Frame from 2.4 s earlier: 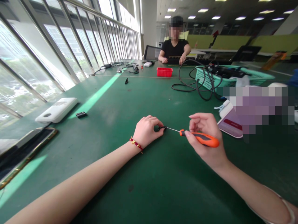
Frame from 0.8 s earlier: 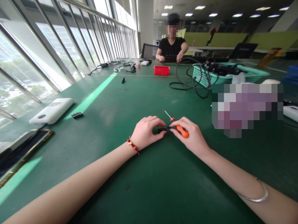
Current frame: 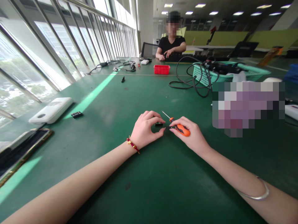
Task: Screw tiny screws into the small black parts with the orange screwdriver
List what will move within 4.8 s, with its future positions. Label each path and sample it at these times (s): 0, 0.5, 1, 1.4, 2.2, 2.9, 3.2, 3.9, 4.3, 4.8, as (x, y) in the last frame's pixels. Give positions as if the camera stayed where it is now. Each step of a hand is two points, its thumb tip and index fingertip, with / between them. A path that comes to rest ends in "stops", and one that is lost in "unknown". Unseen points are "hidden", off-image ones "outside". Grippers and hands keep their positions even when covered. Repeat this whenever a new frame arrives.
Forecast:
small black plastic part: (164, 127) (165, 128) (161, 123) (167, 128) (159, 123) (159, 123) (159, 123) (158, 123) (147, 123) (152, 124)
left hand: (164, 128)/(165, 124) (166, 130)/(166, 129) (163, 125)/(162, 125) (167, 129)/(168, 129) (156, 121)/(155, 120) (158, 124)/(157, 123) (158, 124)/(157, 123) (158, 124)/(157, 124) (147, 124)/(145, 124) (151, 125)/(151, 125)

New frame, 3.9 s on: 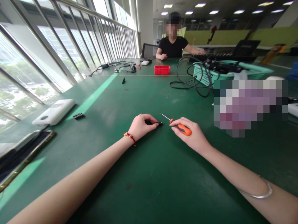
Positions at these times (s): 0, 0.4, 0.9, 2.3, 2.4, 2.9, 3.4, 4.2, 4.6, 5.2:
orange screwdriver: (180, 127) (180, 127) (180, 127) (168, 127) (168, 127) (170, 126) (173, 127) (180, 122) (175, 127) (174, 129)
small black plastic part: (159, 124) (147, 123) (152, 124) (158, 127) (158, 127) (159, 126) (160, 127) (156, 129) (101, 124) (100, 125)
left hand: (158, 125)/(158, 124) (147, 124)/(146, 124) (151, 126)/(152, 125) (158, 130)/(159, 128) (158, 129)/(159, 128) (159, 129)/(160, 127) (159, 129)/(159, 128) (155, 133)/(156, 133) (101, 127)/(99, 126) (99, 124)/(96, 124)
right hand: (174, 129)/(171, 128) (174, 129)/(171, 128) (174, 129)/(171, 128) (163, 129)/(161, 127) (163, 129)/(161, 127) (164, 128)/(162, 126) (167, 129)/(164, 126) (174, 122)/(170, 121) (169, 128)/(166, 127) (168, 130)/(164, 129)

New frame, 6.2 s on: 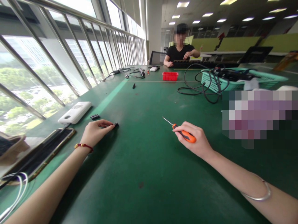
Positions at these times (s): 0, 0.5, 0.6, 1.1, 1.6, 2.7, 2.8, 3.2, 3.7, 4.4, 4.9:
orange screwdriver: (183, 133) (183, 134) (183, 134) (182, 134) (204, 128) (208, 131) (208, 131) (209, 141) (209, 144) (204, 140) (202, 141)
small black plastic part: (115, 125) (115, 125) (115, 125) (116, 125) (168, 133) (169, 136) (169, 136) (169, 136) (169, 136) (167, 133) (167, 133)
left hand: (115, 126)/(112, 127) (116, 125)/(113, 127) (116, 126)/(113, 127) (117, 126)/(114, 126) (166, 134)/(166, 133) (169, 137)/(171, 137) (169, 138)/(171, 137) (169, 138)/(171, 138) (169, 138)/(170, 137) (167, 134)/(168, 135) (166, 135)/(168, 135)
right hand: (177, 134)/(174, 133) (177, 135)/(173, 134) (177, 135)/(173, 134) (177, 136)/(173, 135) (192, 128)/(194, 126) (197, 129)/(199, 132) (197, 129)/(199, 130) (192, 133)/(197, 128) (190, 136)/(195, 129) (191, 133)/(199, 119) (189, 136)/(196, 122)

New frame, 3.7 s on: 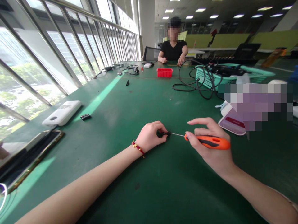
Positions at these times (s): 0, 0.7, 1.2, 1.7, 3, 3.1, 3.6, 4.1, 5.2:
orange screwdriver: (205, 141) (200, 137) (198, 138) (199, 139) (200, 138) (199, 140) (198, 143) (199, 142) (201, 142)
right hand: (187, 133)/(191, 126) (187, 130)/(195, 116) (185, 134)/(192, 119) (185, 134)/(189, 120) (185, 135)/(195, 115) (185, 135)/(191, 119) (184, 137)/(192, 120) (186, 136)/(196, 120) (188, 136)/(192, 125)

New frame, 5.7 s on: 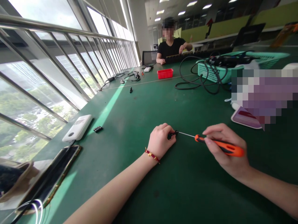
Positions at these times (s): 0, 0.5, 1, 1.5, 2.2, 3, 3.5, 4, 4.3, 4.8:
orange screwdriver: (216, 144) (214, 151) (212, 151) (212, 151) (212, 151) (211, 154) (197, 130) (184, 130) stops
right hand: (206, 138)/(205, 136) (201, 150)/(202, 152) (200, 151)/(201, 151) (202, 149)/(202, 151) (200, 150)/(201, 136) (196, 153)/(195, 136) (189, 134)/(187, 129) (180, 133)/(178, 131) stops

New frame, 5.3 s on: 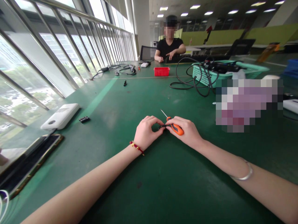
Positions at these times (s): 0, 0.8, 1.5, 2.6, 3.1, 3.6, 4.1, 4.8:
orange screwdriver: (174, 126) (183, 117) (182, 118) (181, 120) (182, 120) (187, 121) (202, 126) (201, 126)
small black plastic part: (163, 126) (163, 130) (126, 128) (106, 127) (106, 128) (161, 125) (165, 125) (165, 126)
left hand: (163, 128)/(163, 127) (162, 133)/(163, 133) (127, 132)/(125, 131) (106, 129)/(103, 128) (106, 130)/(103, 127) (160, 126)/(160, 126) (164, 128)/(166, 126) (164, 128)/(166, 127)
right hand: (168, 128)/(166, 126) (178, 118)/(175, 118) (176, 121)/(174, 120) (175, 122)/(173, 121) (175, 122)/(173, 121) (181, 123)/(183, 118) (191, 128)/(194, 125) (192, 128)/(194, 125)

